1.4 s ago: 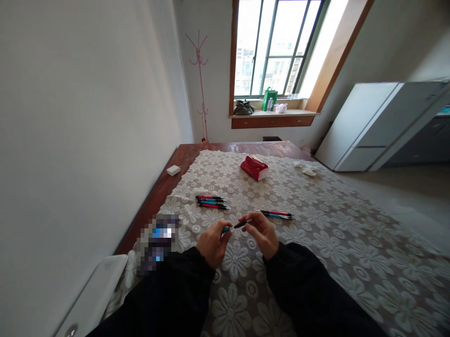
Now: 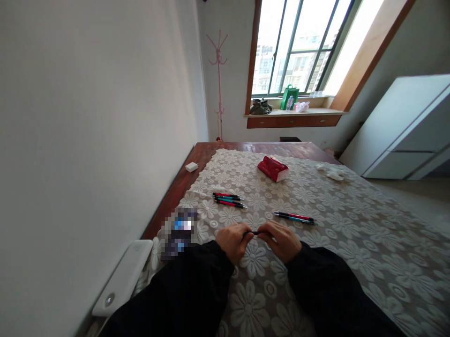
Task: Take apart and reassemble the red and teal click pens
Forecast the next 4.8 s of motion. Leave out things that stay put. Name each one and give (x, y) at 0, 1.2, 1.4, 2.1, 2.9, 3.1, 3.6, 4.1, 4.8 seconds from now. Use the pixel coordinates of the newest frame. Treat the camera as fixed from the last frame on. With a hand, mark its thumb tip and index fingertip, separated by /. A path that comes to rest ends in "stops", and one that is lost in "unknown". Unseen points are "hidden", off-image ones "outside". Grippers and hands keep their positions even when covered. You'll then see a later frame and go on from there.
teal click pen: (251, 233) (254, 234) (255, 234) (254, 232) (254, 229) (256, 230) (253, 224) (252, 224) (267, 233)
left hand: (252, 235)/(252, 235) (254, 237)/(253, 236) (256, 237)/(254, 234) (259, 236)/(254, 231) (251, 230)/(251, 230) (253, 231)/(251, 230) (243, 219)/(245, 221) (244, 222)/(240, 218) (264, 262)/(270, 247)
right hand: (259, 235)/(259, 235) (259, 234)/(263, 242) (260, 234)/(261, 238) (264, 229)/(266, 239) (267, 228)/(264, 229) (267, 229)/(264, 231) (268, 226)/(263, 223) (267, 226)/(266, 223) (275, 218)/(271, 220)

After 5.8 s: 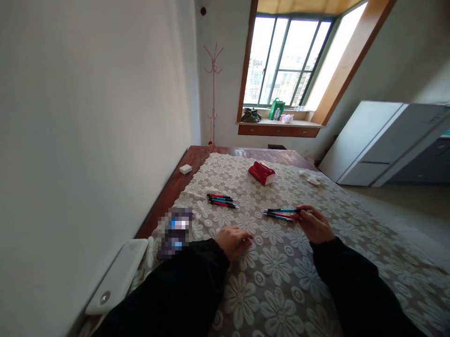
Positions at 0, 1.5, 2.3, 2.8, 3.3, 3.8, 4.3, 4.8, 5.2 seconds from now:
teal click pen: (286, 211) (276, 222) (279, 220) (283, 220) stops
red click pen: (223, 204) (223, 204) (223, 204) (223, 204) (223, 204) (223, 204) (230, 208) (236, 216) (245, 227)
left hand: (251, 243)/(255, 240) (183, 223)/(181, 212) (171, 213)/(170, 209) (173, 215)/(172, 209) (176, 213)/(174, 207) (248, 244)/(246, 243) (239, 224)/(240, 219) (235, 219)/(235, 218) (241, 230)/(246, 227)
right hand: (300, 213)/(296, 211) (288, 223)/(285, 222) (286, 221)/(284, 220) (291, 221)/(290, 221) (289, 222)/(287, 218) (234, 209)/(234, 205) (242, 209)/(238, 209) (245, 230)/(243, 227) (250, 227)/(258, 237)

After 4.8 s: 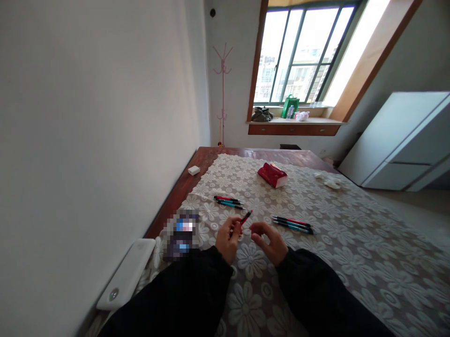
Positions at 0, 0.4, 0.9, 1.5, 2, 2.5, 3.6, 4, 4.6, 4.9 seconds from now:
red click pen: (243, 221) (252, 233) (255, 238) (255, 244) (256, 237) (265, 238) (260, 235) (262, 228) stops
left hand: (241, 224)/(242, 222) (248, 236)/(254, 233) (252, 241)/(255, 242) (252, 249)/(252, 252) (253, 240)/(255, 238) (254, 241)/(253, 238) (254, 239)/(251, 237) (249, 233)/(252, 243) stops
right hand: (252, 237)/(250, 233) (257, 233)/(267, 245) (255, 235)/(271, 249) (254, 243)/(267, 257) (262, 227)/(269, 247) (263, 226)/(274, 248) (259, 232)/(264, 239) (262, 233)/(258, 223) (259, 234)/(255, 223) (264, 231)/(260, 222)

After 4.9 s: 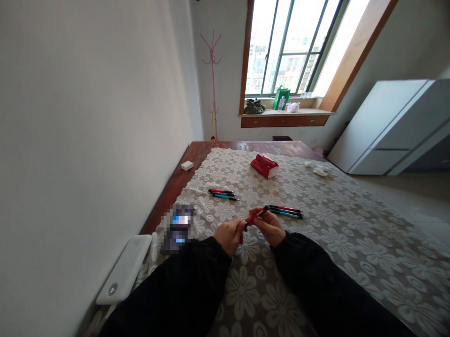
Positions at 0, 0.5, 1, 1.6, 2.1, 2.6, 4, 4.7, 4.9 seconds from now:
red click pen: (256, 215) (274, 205) (265, 208) (264, 210) (271, 206) (269, 207) (255, 214) stops
black pen grip and tip section: (245, 225) (239, 222) (237, 222) (240, 226) (239, 223) (236, 223) (237, 225) hidden hidden
thin white ink refill: hidden (253, 217) hidden hidden hidden hidden hidden (251, 233) (251, 231)
left hand: (244, 223)/(246, 233) (240, 226)/(244, 221) (236, 226)/(239, 219) (240, 229)/(238, 226) (234, 228)/(237, 225) (234, 225)/(238, 226) (240, 229)/(241, 230) (246, 236)/(242, 229) (246, 237)/(242, 229)
right hand: (256, 219)/(253, 211) (270, 206)/(271, 200) (263, 210)/(262, 205) (261, 211)/(260, 206) (267, 208)/(267, 203) (263, 210)/(264, 205) (260, 215)/(257, 217) (259, 212)/(255, 211) (257, 215)/(255, 212)

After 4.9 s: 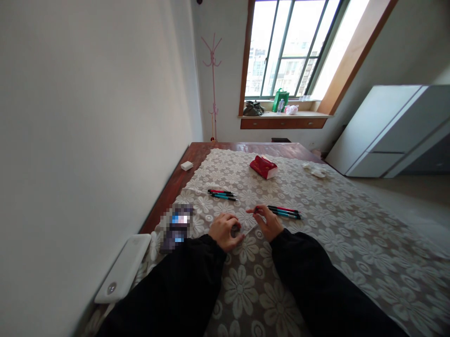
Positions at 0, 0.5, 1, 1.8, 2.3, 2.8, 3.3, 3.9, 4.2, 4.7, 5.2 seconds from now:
red click pen: (255, 212) (252, 212) (249, 216) (248, 217) (253, 217) (249, 219) (241, 217) stops
left hand: (245, 236)/(241, 229) (241, 235)/(241, 230) (237, 233)/(240, 231) (234, 227)/(240, 221) (236, 226)/(240, 218) (240, 225)/(242, 215) (235, 220)/(238, 217) stops
right hand: (255, 215)/(253, 212) (255, 215)/(252, 213) (252, 219)/(249, 220) (249, 224)/(247, 225) (261, 213)/(256, 217) (252, 218)/(250, 219) (262, 210)/(260, 210) (255, 216)/(254, 217) (253, 217)/(253, 218) (256, 214)/(255, 216) (253, 218)/(251, 214)

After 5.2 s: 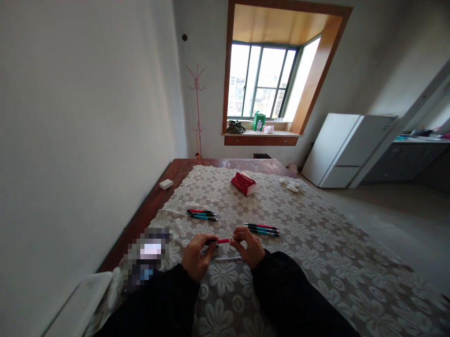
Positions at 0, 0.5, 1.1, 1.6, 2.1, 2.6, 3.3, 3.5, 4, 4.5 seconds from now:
left hand: (213, 243)/(218, 240) (214, 246)/(220, 242) (219, 249)/(223, 244) (220, 251)/(223, 245) (220, 252)/(224, 245) (220, 255)/(223, 246) (220, 253)/(221, 250) stops
right hand: (232, 240)/(230, 236) (230, 244)/(231, 245) (229, 247)/(228, 244) (231, 243)/(231, 241) (230, 245)/(229, 241) (234, 240)/(235, 238) (238, 235)/(237, 234) stops

